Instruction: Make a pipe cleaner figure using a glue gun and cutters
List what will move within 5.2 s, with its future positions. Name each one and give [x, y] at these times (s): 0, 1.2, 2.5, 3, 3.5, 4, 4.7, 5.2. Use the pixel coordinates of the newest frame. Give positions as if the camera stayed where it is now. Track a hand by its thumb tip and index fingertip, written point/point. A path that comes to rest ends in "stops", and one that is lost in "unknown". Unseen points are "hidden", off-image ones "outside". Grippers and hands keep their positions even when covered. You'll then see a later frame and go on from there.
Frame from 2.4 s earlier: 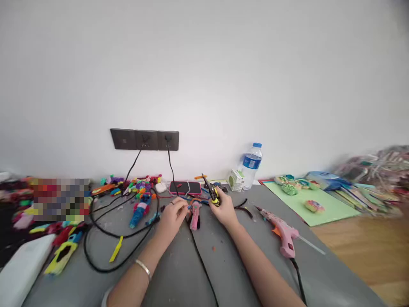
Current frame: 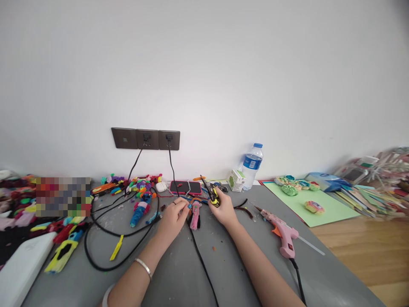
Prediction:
yellow and black cutters: [213, 194] [206, 203] [205, 203] [205, 203] [205, 203] [205, 203] [205, 204] [210, 198]
short orange pipe cleaner piece: [199, 178] [185, 197] [184, 197] stops
left hand: [188, 204]/[191, 213] [179, 201]/[180, 198] [179, 202]/[180, 199] [179, 201]/[180, 200] [179, 201]/[180, 201] [179, 201]/[180, 201] [179, 202]/[181, 201] [176, 199]/[178, 197]
right hand: [210, 200]/[214, 201] [207, 210]/[200, 200] [206, 210]/[199, 200] [205, 209]/[199, 202] [205, 210]/[199, 202] [205, 210]/[199, 203] [206, 210]/[202, 206] [209, 204]/[207, 196]

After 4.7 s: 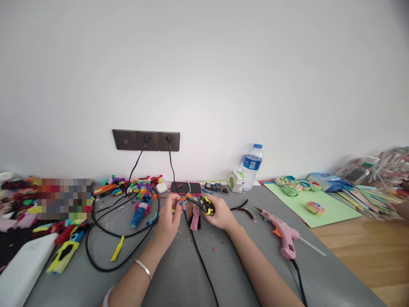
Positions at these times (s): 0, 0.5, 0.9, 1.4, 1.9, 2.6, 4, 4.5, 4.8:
yellow and black cutters: [206, 205] [211, 199] [211, 198] [209, 199] [206, 202] [207, 203] [207, 204] [212, 196] [220, 190]
short orange pipe cleaner piece: [184, 198] [183, 195] [186, 197] [181, 194] [184, 196] [184, 197] [183, 197] [182, 195] [198, 214]
left hand: [180, 202]/[181, 202] [176, 200]/[178, 198] [178, 201]/[180, 199] [174, 199]/[175, 197] [177, 201]/[178, 199] [178, 201]/[178, 200] [179, 201]/[180, 200] [177, 199]/[178, 198] [191, 212]/[194, 215]
right hand: [206, 211]/[202, 206] [209, 205]/[207, 197] [210, 204]/[209, 195] [209, 205]/[207, 194] [206, 209]/[203, 200] [206, 209]/[201, 201] [206, 210]/[201, 203] [211, 203]/[210, 193] [217, 197]/[218, 192]

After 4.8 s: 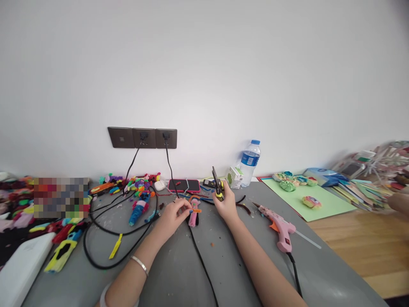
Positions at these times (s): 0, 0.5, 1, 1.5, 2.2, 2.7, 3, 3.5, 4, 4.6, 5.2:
yellow and black cutters: [218, 187] [218, 187] [223, 185] [226, 186] [226, 186] [219, 182] [213, 186] [216, 189] [219, 192] stops
short orange pipe cleaner piece: [196, 211] [200, 224] [200, 232] stops
bent orange pipe cleaner piece: hidden hidden hidden hidden [179, 191] [176, 194] [173, 201] [176, 203] [184, 201] [186, 196] [186, 197]
left hand: [189, 208]/[192, 211] [199, 223]/[199, 226] [189, 210]/[193, 204] [185, 208]/[189, 201] [177, 197]/[184, 193] [175, 193]/[176, 191] [178, 196]/[174, 195] [180, 194]/[178, 195] [186, 198]/[186, 195] stops
right hand: [215, 193]/[216, 188] [215, 192]/[215, 187] [218, 190]/[218, 186] [220, 190]/[220, 184] [220, 189]/[221, 184] [216, 190]/[222, 180] [215, 194]/[220, 185] [215, 191]/[219, 184] [192, 197]/[186, 197] [192, 189]/[188, 190] [192, 190]/[188, 191]

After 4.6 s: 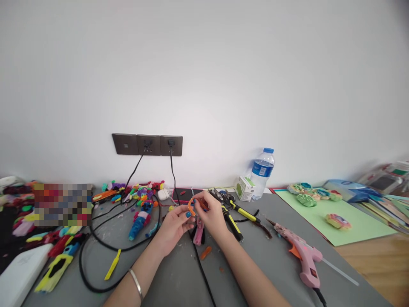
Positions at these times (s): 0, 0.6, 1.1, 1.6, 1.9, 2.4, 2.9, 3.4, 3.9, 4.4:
bent orange pipe cleaner piece: [191, 210] [192, 211] [190, 206] [182, 206] [182, 207] [184, 206] [187, 205] [194, 203] [192, 202] [184, 208]
left hand: [192, 211]/[193, 208] [192, 210]/[193, 210] [190, 209]/[189, 209] [182, 204]/[181, 205] [180, 204]/[177, 203] [184, 210]/[183, 209] [187, 211]/[185, 209] [190, 212]/[190, 207] [191, 213]/[190, 214] [185, 206]/[182, 209]
right hand: [198, 202]/[194, 202] [198, 203]/[193, 204] [195, 202]/[191, 205] [188, 208]/[184, 211] [184, 211]/[183, 212] [190, 205]/[186, 208] [192, 203]/[189, 204] [191, 205]/[190, 203] [191, 205]/[192, 196] [188, 209]/[189, 211]

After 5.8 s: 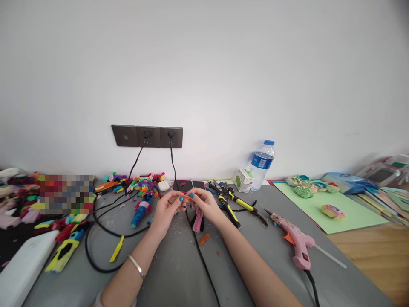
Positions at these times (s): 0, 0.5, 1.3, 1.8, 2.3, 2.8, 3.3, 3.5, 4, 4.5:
left hand: [184, 197]/[184, 195] [187, 201]/[185, 198] [187, 198]/[184, 203] [190, 205]/[188, 208] [190, 204]/[186, 208] [186, 198]/[183, 204] [184, 198]/[183, 196] stops
right hand: [189, 194]/[187, 198] [188, 195]/[189, 195] [189, 194]/[188, 196] [189, 202]/[186, 203] [190, 196]/[188, 197] [190, 200]/[192, 201] [188, 201]/[187, 201] [186, 203]/[186, 199] [189, 198]/[190, 201] [190, 198]/[187, 196]

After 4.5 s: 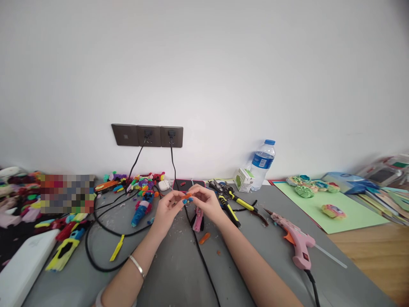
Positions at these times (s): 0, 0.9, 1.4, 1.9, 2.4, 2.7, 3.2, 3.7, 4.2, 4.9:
bent orange pipe cleaner piece: [187, 197] [186, 202] [180, 199] [184, 201] [183, 197] [179, 201] [188, 197] [169, 194] [171, 197] [190, 194]
left hand: [186, 199]/[185, 197] [187, 198]/[186, 200] [177, 192]/[177, 193] [184, 196]/[185, 198] [177, 191]/[176, 193] [174, 190]/[174, 193] [180, 193]/[180, 195] [173, 192]/[172, 192] [172, 193]/[173, 191] [183, 203]/[189, 196]
right hand: [190, 197]/[188, 196] [189, 196]/[182, 195] [186, 198]/[187, 199] [187, 196]/[187, 198] [190, 195]/[190, 194] [186, 202]/[188, 201] [196, 189]/[199, 191] [210, 183]/[207, 182] [202, 196]/[196, 195] [203, 193]/[196, 193]

